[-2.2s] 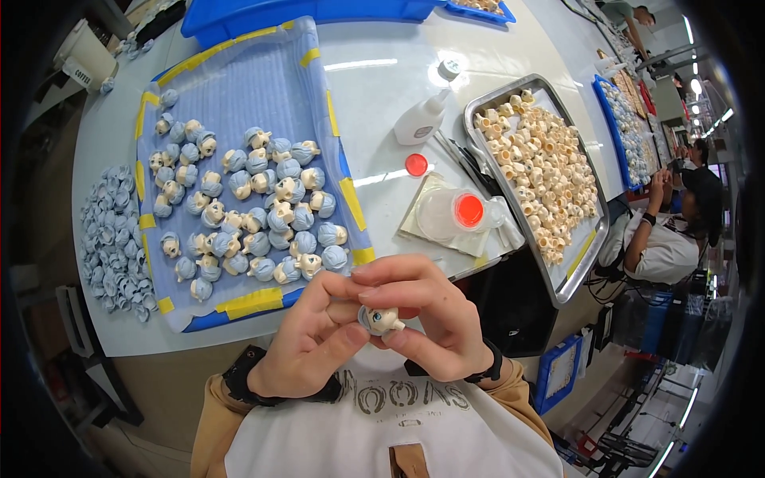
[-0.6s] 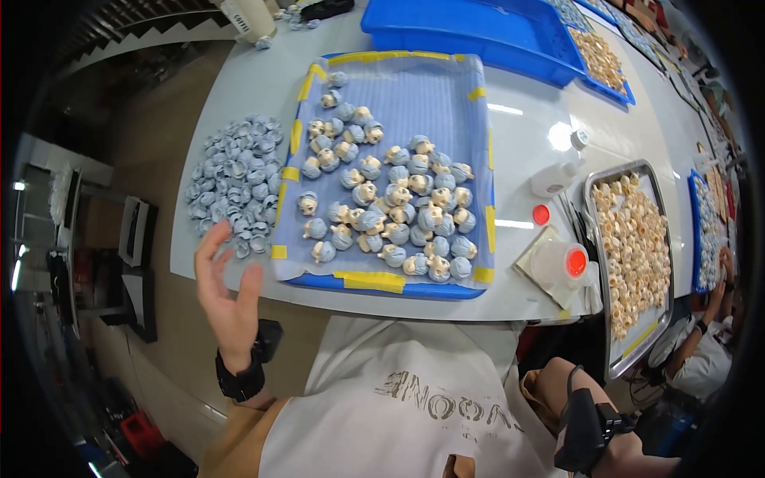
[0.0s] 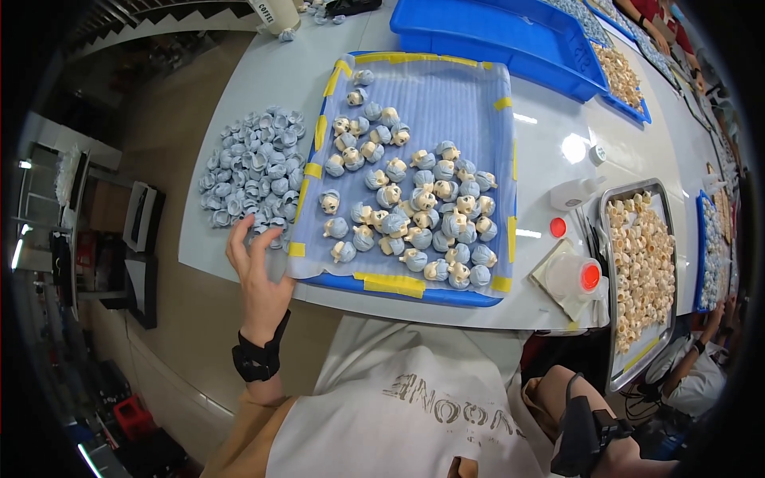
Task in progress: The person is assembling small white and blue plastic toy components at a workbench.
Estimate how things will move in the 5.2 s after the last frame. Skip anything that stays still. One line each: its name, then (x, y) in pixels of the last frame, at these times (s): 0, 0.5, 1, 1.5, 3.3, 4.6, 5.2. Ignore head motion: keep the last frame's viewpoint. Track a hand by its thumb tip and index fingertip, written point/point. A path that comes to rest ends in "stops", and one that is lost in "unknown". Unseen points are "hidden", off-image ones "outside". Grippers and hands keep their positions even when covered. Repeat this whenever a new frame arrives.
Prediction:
cream doll face piece: hidden hidden hidden hidden (591, 353) hidden (521, 327)
left hand: (301, 259)/(278, 231) (296, 247)/(261, 228) (283, 250)/(269, 232) (272, 246)/(266, 229) (263, 238)/(256, 238) (495, 270)/(507, 299) (479, 289)/(508, 284)

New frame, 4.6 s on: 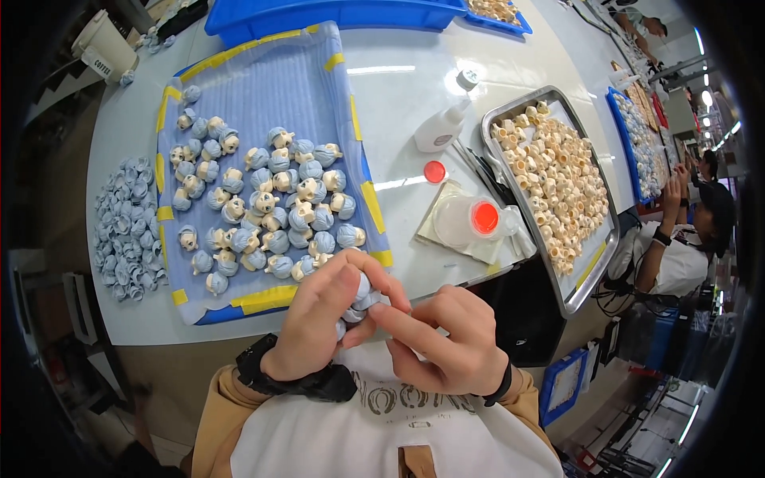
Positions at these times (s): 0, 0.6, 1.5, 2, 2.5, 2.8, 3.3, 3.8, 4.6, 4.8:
cream doll face piece: hidden (409, 309) (498, 275) (493, 220) (438, 301) (407, 310) (388, 309) (388, 311) hidden hidden
blue doll hair shell: (371, 300) (366, 286) (368, 288) (372, 294) (393, 293) (390, 303) (374, 304) (372, 306) hidden hidden
blue doll hair shell: hidden hidden (327, 291) (329, 300) (345, 297) (345, 302) (337, 298) (338, 305) (349, 311) (352, 313)
left hand: (346, 260)/(381, 282) (342, 284)/(381, 262) (363, 300)/(372, 262) (352, 299)/(376, 267) (376, 304)/(391, 270) (384, 315)/(393, 284) (361, 294)/(379, 300) (371, 307)/(376, 308) (348, 329)/(373, 321) (343, 306)/(384, 296)
right hand: (404, 335)/(383, 311) (412, 322)/(416, 294) (488, 281)/(500, 254) (503, 234)/(501, 211) (448, 306)/(457, 281) (418, 321)/(418, 293) (376, 326)/(389, 280) (374, 324)/(383, 284) (598, 237)/(604, 214) (598, 232)/(601, 220)

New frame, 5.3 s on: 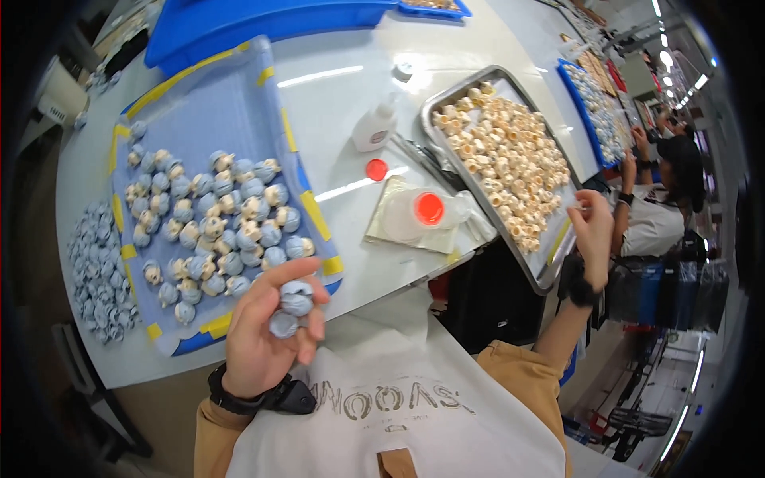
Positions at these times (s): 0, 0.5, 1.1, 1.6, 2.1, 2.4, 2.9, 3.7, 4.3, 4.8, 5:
cream doll face piece: (578, 204) (406, 344) (377, 342) (351, 324) (346, 328) (347, 325) (436, 208) (388, 317) (362, 319) (336, 316) (329, 312)
blue doll hair shell: (296, 298) (326, 321) (324, 313) (340, 309) (335, 319) (335, 316) (329, 321) (346, 312) (346, 317) (321, 309) (313, 307)
blue doll hair shell: (283, 324) hidden hidden (310, 312) (306, 318) (303, 312) (298, 314) (307, 310) (306, 323) (286, 315) (281, 314)
left hand: (269, 288)/(309, 261) (311, 317)/(343, 290) (308, 311)/(343, 282) (320, 322)/(342, 286) (328, 327)/(334, 296) (325, 334)/(329, 298) (314, 327)/(335, 296) (337, 327)/(340, 283) (352, 339)/(341, 305) (311, 312)/(323, 303) (303, 306)/(319, 305)
right hand: (571, 209)/(578, 195) (406, 370)/(396, 329) (375, 359)/(367, 315) (343, 344)/(354, 316) (345, 345)/(347, 321) (361, 334)/(350, 316) (443, 216)/(444, 193) (393, 325)/(398, 297) (369, 335)/(367, 299) (321, 332)/(326, 286) (316, 324)/(316, 287)

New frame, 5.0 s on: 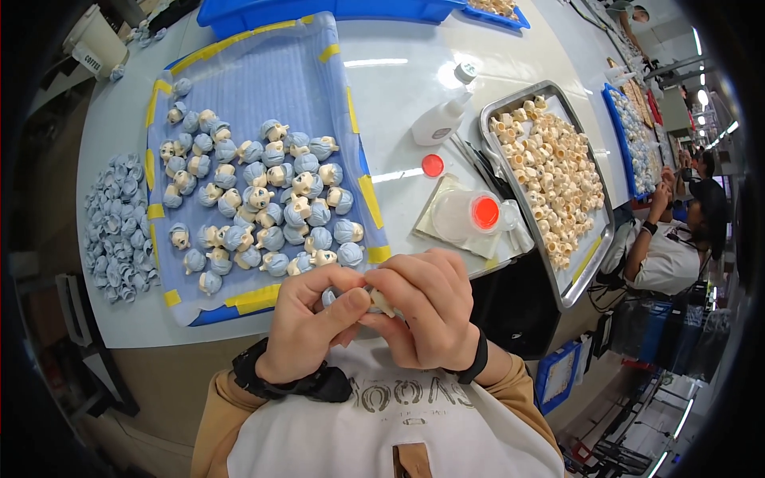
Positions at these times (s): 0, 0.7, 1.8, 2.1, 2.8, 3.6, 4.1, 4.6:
cream doll face piece: hidden hidden (389, 341) (396, 356) (472, 293) (533, 229) (489, 212) (496, 220)
blue doll hair shell: (329, 298) (294, 313) (368, 331) (374, 335) (365, 328) (355, 319) (365, 318) (377, 307)
left hand: (356, 293)/(369, 293) (282, 310)/(304, 304) (375, 347)/(397, 322) (376, 344)/(402, 321) (334, 321)/(353, 307) (342, 320)/(371, 284) (356, 326)/(377, 302) (365, 315)/(379, 281)
right hand: (365, 313)/(375, 275) (604, 225)/(608, 207) (404, 354)/(410, 342) (414, 363)/(418, 352) (397, 370)/(410, 365) (531, 242)/(545, 225) (493, 225)/(500, 202) (502, 231)/(508, 211)

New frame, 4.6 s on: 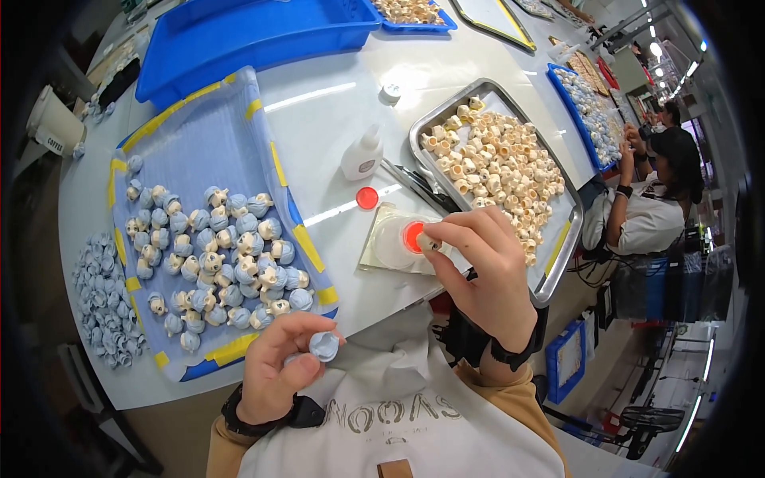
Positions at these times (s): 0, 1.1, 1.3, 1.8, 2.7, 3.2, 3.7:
cream doll face piece: (428, 241) (372, 359) (350, 349) (337, 351) (346, 364) (330, 363) hidden
blue doll hair shell: (324, 347) (343, 343) (339, 350) (328, 351) (329, 362) hidden hidden
blue doll hair shell: hidden hidden hidden hidden hidden (278, 371) (223, 364)
left hand: (311, 357)/(325, 322) (321, 342)/(343, 321) (316, 335)/(347, 333) (315, 322)/(350, 345) (310, 368)/(345, 350) (289, 366)/(298, 338) (205, 372)/(226, 341)
right hand: (439, 251)/(436, 232) (387, 355)/(383, 341) (375, 356)/(356, 344) (338, 363)/(330, 326) (348, 379)/(316, 350) (339, 360)/(307, 346) (384, 316)/(381, 282)

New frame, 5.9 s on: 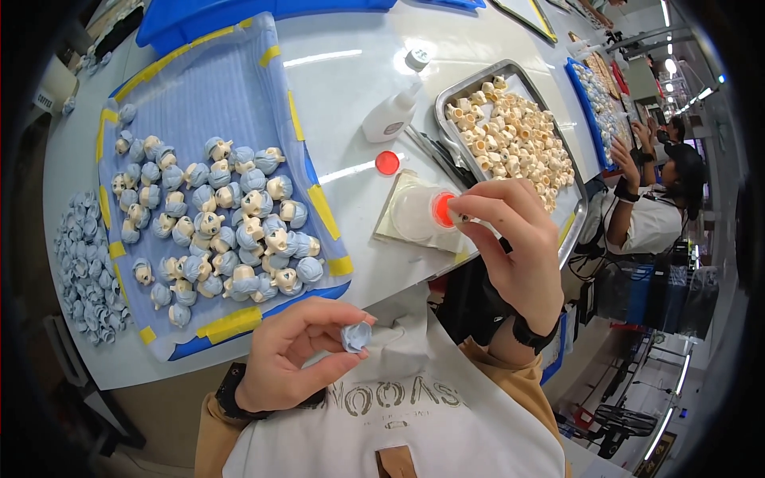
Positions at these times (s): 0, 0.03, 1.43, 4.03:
cream doll face piece: (459, 214) (459, 214) (458, 264) hidden
blue doll hair shell: (355, 337) (355, 337) (363, 319) hidden
left hand: (353, 362)/(355, 314) (353, 361)/(355, 314) (353, 344)/(354, 294) (117, 331)/(90, 332)
right hand: (470, 223)/(464, 204) (469, 225)/(464, 205) (454, 279)/(467, 261) unknown

